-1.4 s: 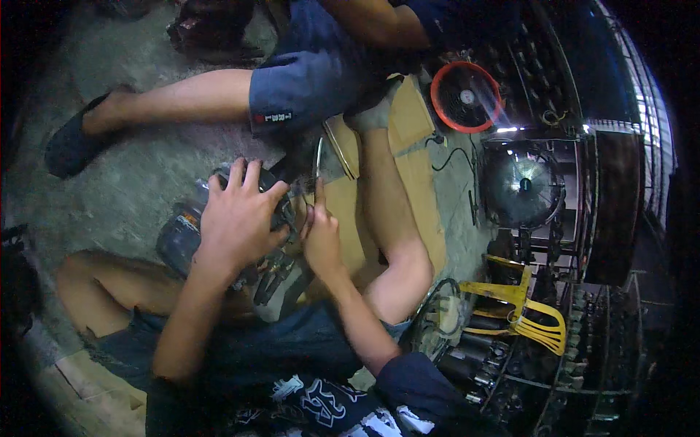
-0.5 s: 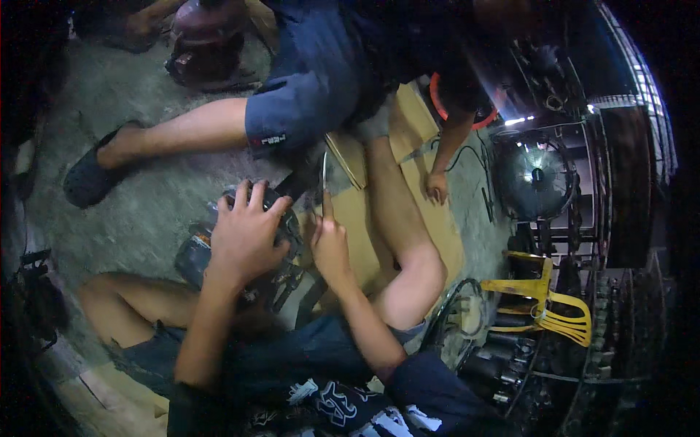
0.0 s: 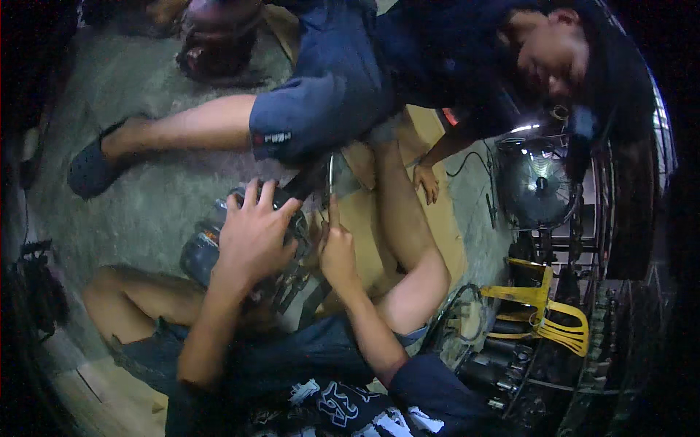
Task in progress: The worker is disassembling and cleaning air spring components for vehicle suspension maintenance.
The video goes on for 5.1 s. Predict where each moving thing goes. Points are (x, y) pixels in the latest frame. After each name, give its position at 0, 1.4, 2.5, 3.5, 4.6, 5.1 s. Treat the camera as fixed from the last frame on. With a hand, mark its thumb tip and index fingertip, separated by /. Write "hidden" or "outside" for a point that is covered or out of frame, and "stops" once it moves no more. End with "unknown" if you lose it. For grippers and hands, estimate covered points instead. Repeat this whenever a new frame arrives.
wire brush with red handle: (331, 188) (313, 177) (321, 184) (326, 189) (319, 174) (320, 169)
left hand: (287, 240)/(291, 198) (283, 239)/(290, 198) (281, 239)/(287, 200) (276, 241)/(289, 199) stops
right hand: (323, 226)/(338, 189) (325, 205)/(318, 177) (329, 219)/(328, 189) (333, 215)/(332, 189) (322, 192)/(328, 161) (321, 190)/(324, 164)

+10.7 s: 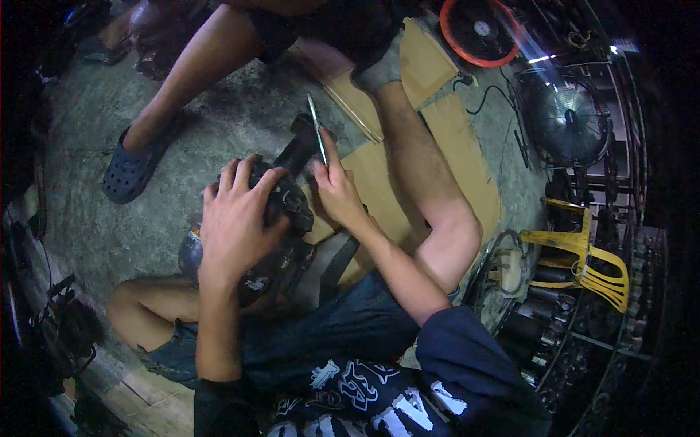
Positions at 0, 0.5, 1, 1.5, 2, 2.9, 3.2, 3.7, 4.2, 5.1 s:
wire brush with red handle: (319, 134) (321, 133) (322, 133) (317, 133) (317, 132) (317, 132) (313, 145) (314, 156) (331, 143) (325, 132)
right hand: (316, 166)/(324, 133) (317, 159)/(326, 128) (319, 161)/(329, 130) (314, 162)/(325, 127) (312, 162)/(324, 127) (310, 163)/(323, 129) (311, 178)/(320, 141) (319, 176)/(325, 140) (327, 175)/(330, 138) (324, 161)/(331, 134)

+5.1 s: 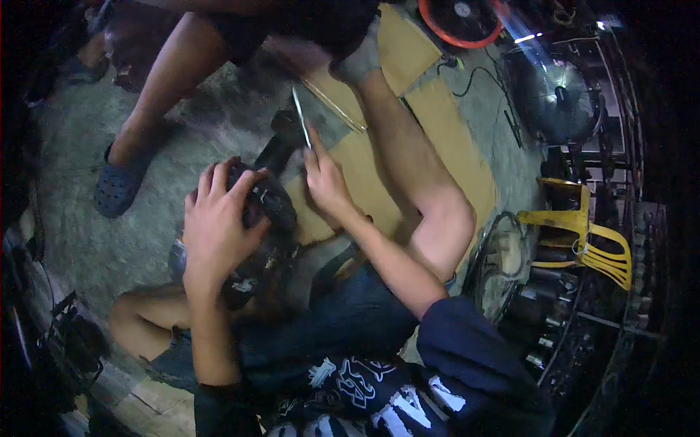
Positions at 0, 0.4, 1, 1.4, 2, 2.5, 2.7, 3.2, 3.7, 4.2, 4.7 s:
wire brush with red handle: (305, 127) (307, 125) (291, 139) (286, 144) (276, 172) (286, 146) (269, 161) (272, 170) (273, 165) (273, 162) (279, 150)
right hand: (306, 156)/(311, 128) (306, 154)/(312, 123) (298, 163)/(298, 128) (296, 172)/(291, 138) (295, 193)/(283, 158) (296, 175)/(283, 143) (289, 182)/(273, 151) (293, 191)/(275, 162) (288, 187)/(278, 149) (290, 185)/(276, 150) (296, 175)/(284, 143)

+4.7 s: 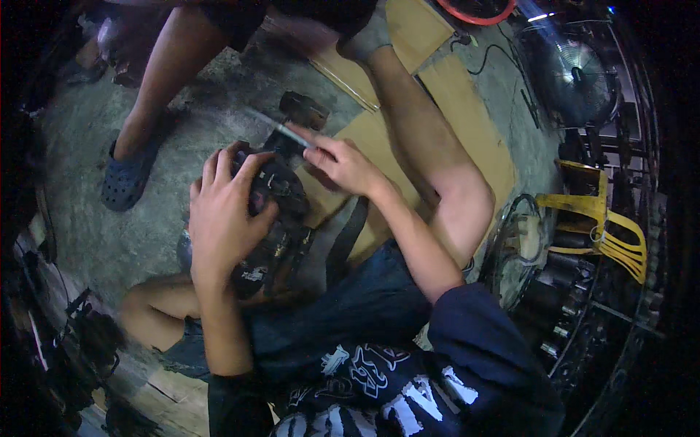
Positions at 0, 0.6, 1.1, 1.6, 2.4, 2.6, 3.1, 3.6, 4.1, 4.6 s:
wire brush with red handle: (288, 132) (294, 120) (285, 133) (288, 129) (298, 124) (288, 154) (289, 145) (290, 133) (286, 149) (281, 127)
right hand: (306, 158)/(292, 126) (308, 152)/(299, 120) (306, 162)/(294, 128) (303, 161)/(295, 127) (312, 154)/(300, 121) (306, 172)/(287, 140) (304, 168)/(287, 132) (307, 161)/(291, 129) (306, 171)/(284, 141) (300, 153)/(287, 122)

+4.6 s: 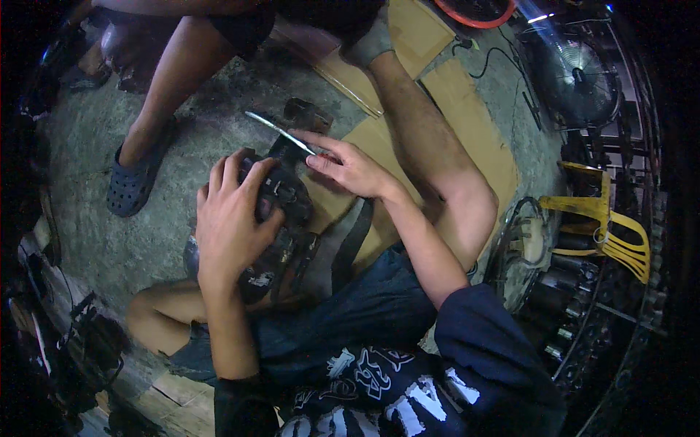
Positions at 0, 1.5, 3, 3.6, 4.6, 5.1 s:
wire brush with red handle: (287, 134) (297, 147) (316, 141) (307, 130) (340, 109) (335, 109)
black air spring assembly: (255, 212) (255, 212) (252, 217) (252, 216) (270, 195) (273, 190)
left hand: (266, 211)/(266, 161) (270, 214)/(265, 162) (299, 202)/(280, 159) (300, 204)/(279, 158) (313, 180)/(297, 141) (320, 173)/(304, 138)
right hand: (306, 160)/(292, 129) (319, 172)/(301, 144) (346, 160)/(325, 133) (336, 158)/(315, 132) (334, 127)/(347, 141) (330, 124)/(343, 137)

